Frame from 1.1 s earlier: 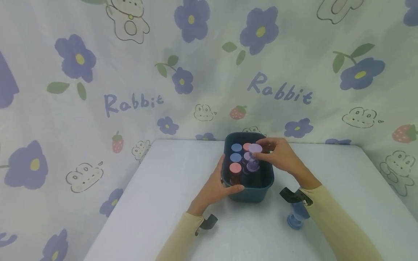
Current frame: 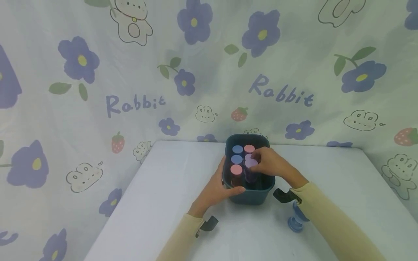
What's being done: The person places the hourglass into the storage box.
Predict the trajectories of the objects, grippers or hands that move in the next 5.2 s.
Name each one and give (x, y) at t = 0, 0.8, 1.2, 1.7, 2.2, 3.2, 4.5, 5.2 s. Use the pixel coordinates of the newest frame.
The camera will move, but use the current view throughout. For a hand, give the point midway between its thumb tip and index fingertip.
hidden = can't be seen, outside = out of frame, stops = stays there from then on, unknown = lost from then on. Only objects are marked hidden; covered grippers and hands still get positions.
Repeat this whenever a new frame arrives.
blue hourglass: (297, 206) (297, 206) (297, 206) (297, 206) (297, 206) (297, 206) (297, 206) (304, 202)
right hand: (243, 165) (242, 170) (242, 171) (242, 172) (243, 174) (286, 166) (303, 196) (305, 196)

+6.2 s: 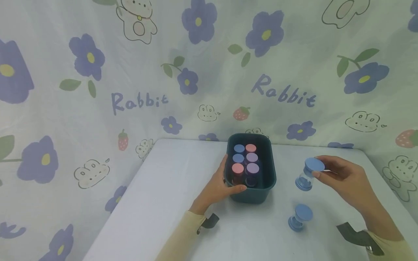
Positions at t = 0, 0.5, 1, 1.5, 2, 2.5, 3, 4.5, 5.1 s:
blue hourglass: (309, 174) (298, 165) (278, 161) (260, 163) (250, 169) (245, 175) (243, 178) (240, 182) (240, 182)
right hand: (311, 169) (301, 158) (277, 153) (257, 155) (245, 164) (240, 171) (239, 178) (237, 182) (271, 172)

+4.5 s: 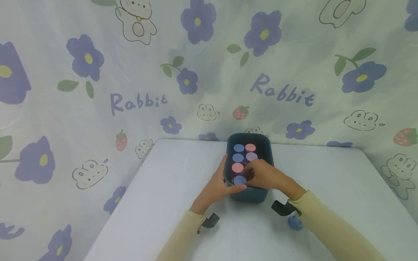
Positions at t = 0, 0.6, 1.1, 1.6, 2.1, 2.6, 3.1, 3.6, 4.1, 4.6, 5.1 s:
blue hourglass: (296, 221) (296, 221) (296, 221) (296, 221) (299, 215) (297, 211) (300, 201) (296, 182) (284, 166) (265, 162) (256, 169)
right hand: (237, 182) (271, 171) (294, 186) (297, 204) (295, 212) (295, 207) (299, 195) (296, 176) (283, 157) (262, 154) (252, 162)

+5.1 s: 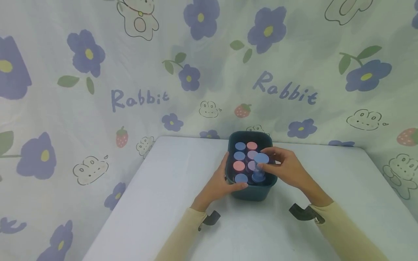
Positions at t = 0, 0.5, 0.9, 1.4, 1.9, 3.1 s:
blue hourglass: (260, 167) (256, 172) (254, 174) (256, 176) (256, 178) (255, 179)
right hand: (253, 161) (249, 168) (247, 173) (248, 175) (248, 177) (249, 182)

